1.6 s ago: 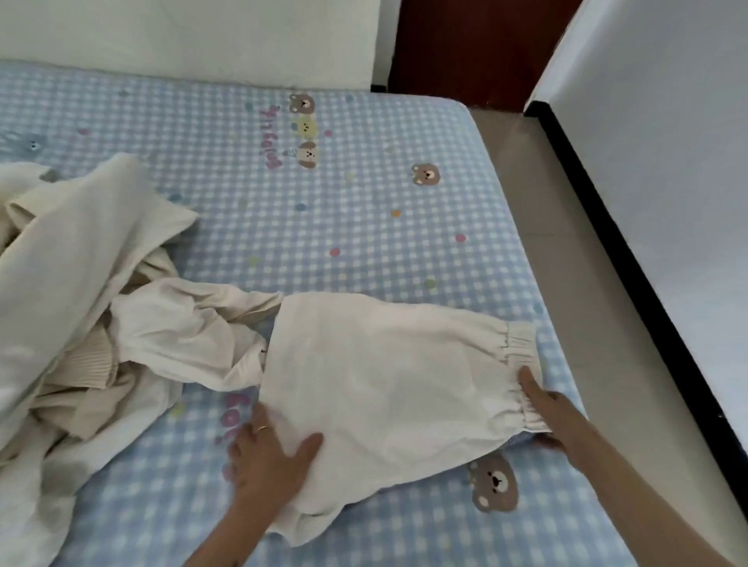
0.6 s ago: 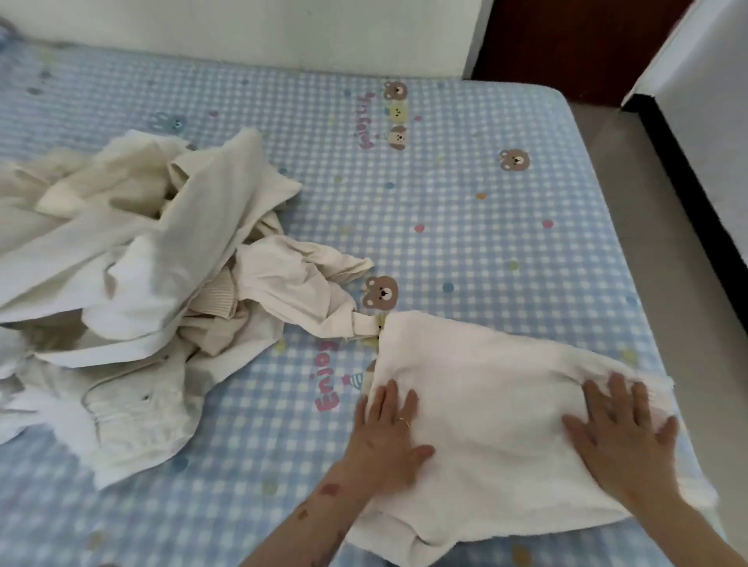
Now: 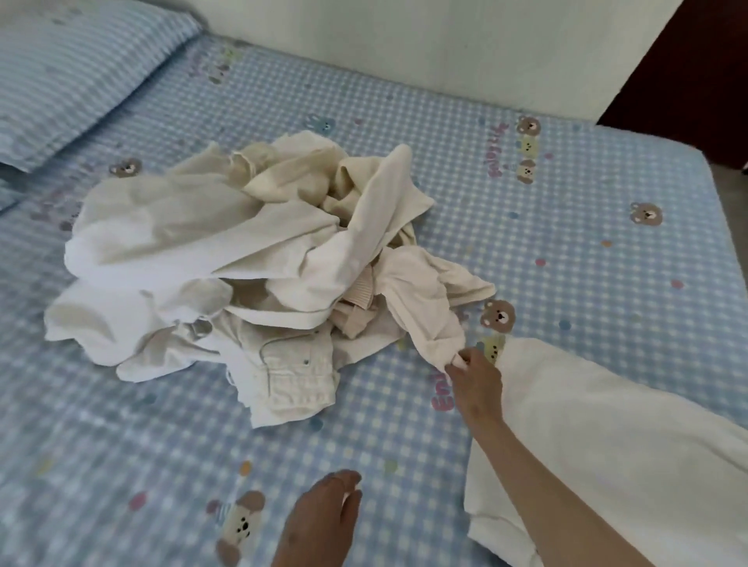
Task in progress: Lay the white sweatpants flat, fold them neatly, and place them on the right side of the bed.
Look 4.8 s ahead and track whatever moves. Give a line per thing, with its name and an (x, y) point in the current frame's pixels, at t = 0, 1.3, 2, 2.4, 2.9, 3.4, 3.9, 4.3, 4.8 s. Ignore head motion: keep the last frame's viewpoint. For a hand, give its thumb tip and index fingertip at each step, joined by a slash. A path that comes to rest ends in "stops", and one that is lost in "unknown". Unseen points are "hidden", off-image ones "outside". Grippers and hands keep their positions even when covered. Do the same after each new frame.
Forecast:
white camisole: (427, 298) outside outside outside outside outside outside outside (199, 564)
left hand: (358, 495)/(360, 475) outside outside outside outside outside unknown
right hand: (457, 367)/(456, 363) outside (133, 552)/(203, 511) (190, 535)/(136, 533) outside unknown

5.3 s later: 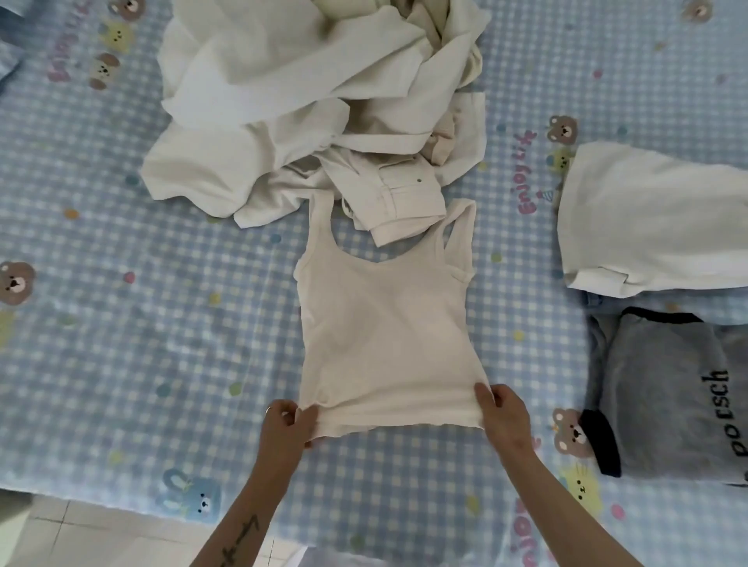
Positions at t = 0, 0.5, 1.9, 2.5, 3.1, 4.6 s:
white camisole: (388, 339) (386, 390) (401, 294) (397, 379) (398, 374) (735, 399)
left hand: (310, 407)/(301, 418) (279, 479)/(280, 476) (300, 316)/(285, 308) (326, 425)/(337, 414) (318, 459)/(344, 421) (626, 381)/(601, 355)
right hand: (481, 384)/(480, 400) (494, 451)/(497, 468) (496, 326)/(500, 305) (447, 425)/(446, 413) (463, 449)/(436, 408) outside

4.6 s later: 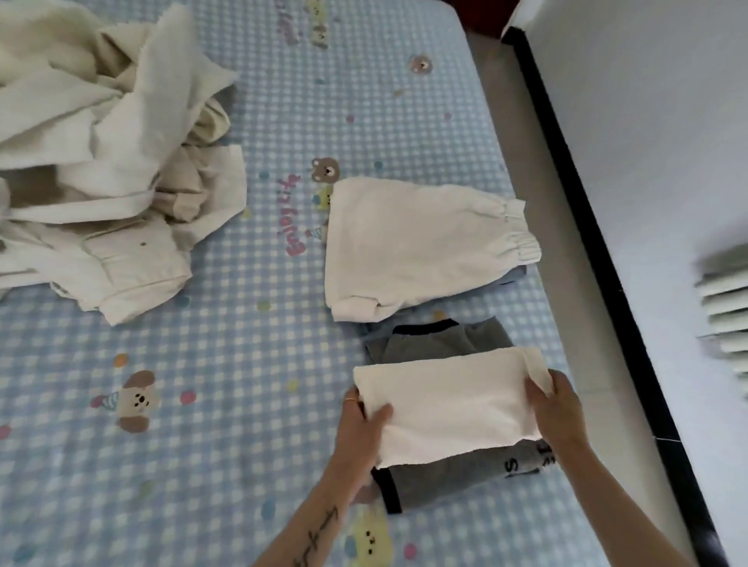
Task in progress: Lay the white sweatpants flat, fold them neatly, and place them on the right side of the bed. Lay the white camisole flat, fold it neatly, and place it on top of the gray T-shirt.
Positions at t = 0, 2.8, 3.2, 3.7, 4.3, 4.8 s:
white camisole: (453, 403) (461, 387) stops
white wide-leg trousers: hidden outside outside (59, 406) outside hidden
left hand: (386, 407)/(369, 385) outside outside (8, 308)/(27, 264) outside unknown
right hand: (528, 382)/(538, 373) outside outside (116, 305)/(152, 265) outside unknown

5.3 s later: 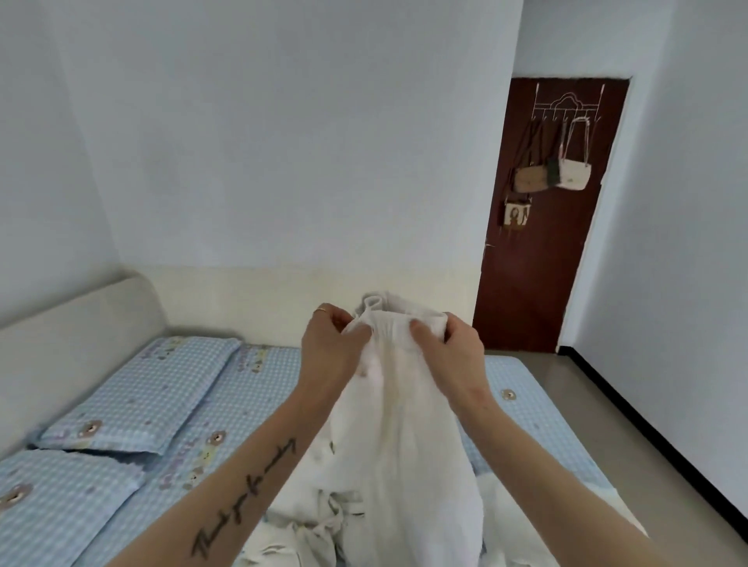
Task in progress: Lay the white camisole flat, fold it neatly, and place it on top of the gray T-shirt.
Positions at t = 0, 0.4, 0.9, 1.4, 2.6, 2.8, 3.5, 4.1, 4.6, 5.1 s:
white wide-leg trousers: (403, 444) (409, 437) (416, 418) (459, 379) (404, 423) (443, 434) outside outside outside outside
left hand: (363, 325)/(352, 326) (382, 301)/(370, 297) (365, 285)/(367, 260) (419, 256)/(410, 239) (415, 247)/(397, 232) (442, 240)/(415, 227) (132, 555)/(128, 562) outside outside outside
right hand: (416, 322)/(423, 341) (397, 306)/(405, 329) (420, 306)/(418, 287) (522, 222)/(505, 204) (449, 395)/(446, 405) (493, 383)/(489, 391) (262, 511)/(281, 524) outside outside outside

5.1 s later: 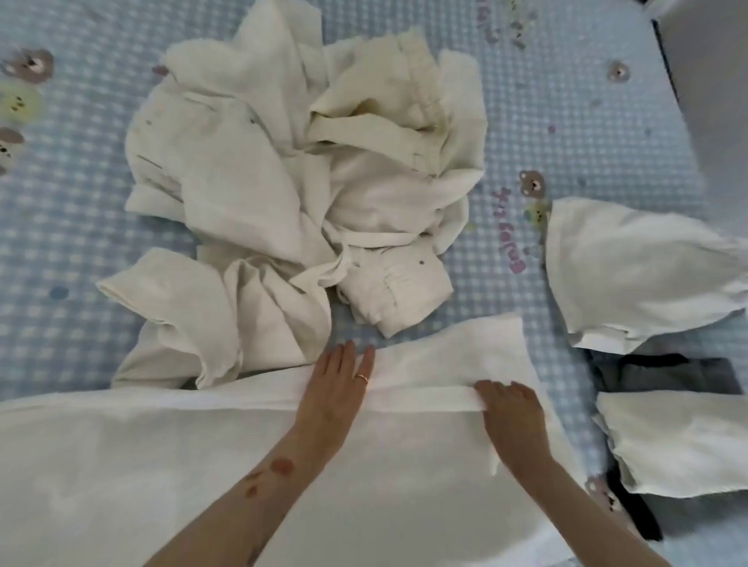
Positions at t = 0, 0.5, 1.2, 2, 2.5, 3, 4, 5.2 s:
white wide-leg trousers: (362, 468) (433, 453) (483, 420) (480, 441) (490, 441) (491, 450) (380, 501) (211, 501)
left hand: (343, 409)/(357, 367) (475, 369)/(460, 337) (482, 295)/(481, 295) (516, 346)/(506, 342) (518, 342)/(514, 344) (515, 339)/(517, 339) (377, 475)/(352, 442) outside
right hand: (495, 413)/(483, 397) (555, 436)/(562, 422) (581, 474)/(593, 491) (572, 528)/(590, 524) (573, 532)/(588, 537) (576, 530)/(590, 527) (389, 490)/(385, 447) (95, 532)/(119, 469)

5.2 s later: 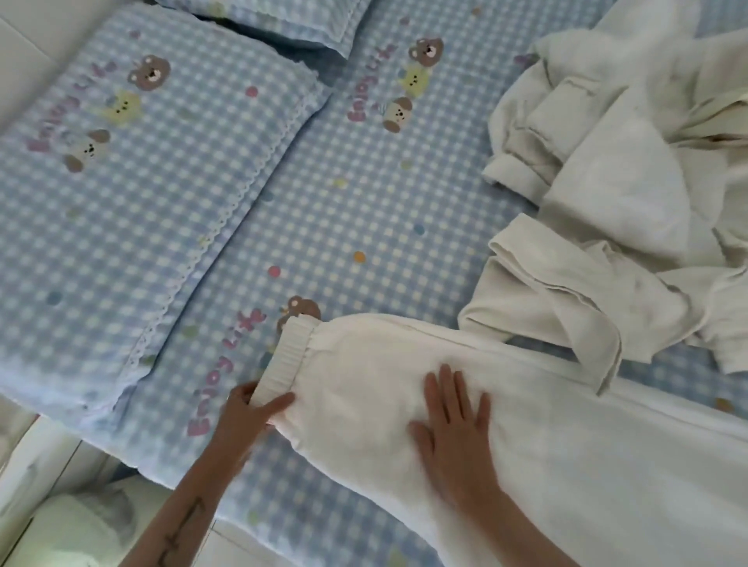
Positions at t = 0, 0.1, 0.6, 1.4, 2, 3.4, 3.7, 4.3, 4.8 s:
white wide-leg trousers: (520, 450) (515, 453) (703, 529) outside outside outside outside outside outside
left hand: (294, 402)/(281, 394) (290, 402)/(290, 395) outside/(597, 546) (506, 559)/(537, 504) (603, 441)/(592, 394) (725, 523)/(731, 487) (628, 537)/(624, 481) outside outside
right hand: (417, 426)/(429, 385) (394, 448)/(410, 400) (548, 460)/(571, 423) (720, 535)/(703, 512) (647, 512)/(669, 475) outside outside/(689, 536) outside outside

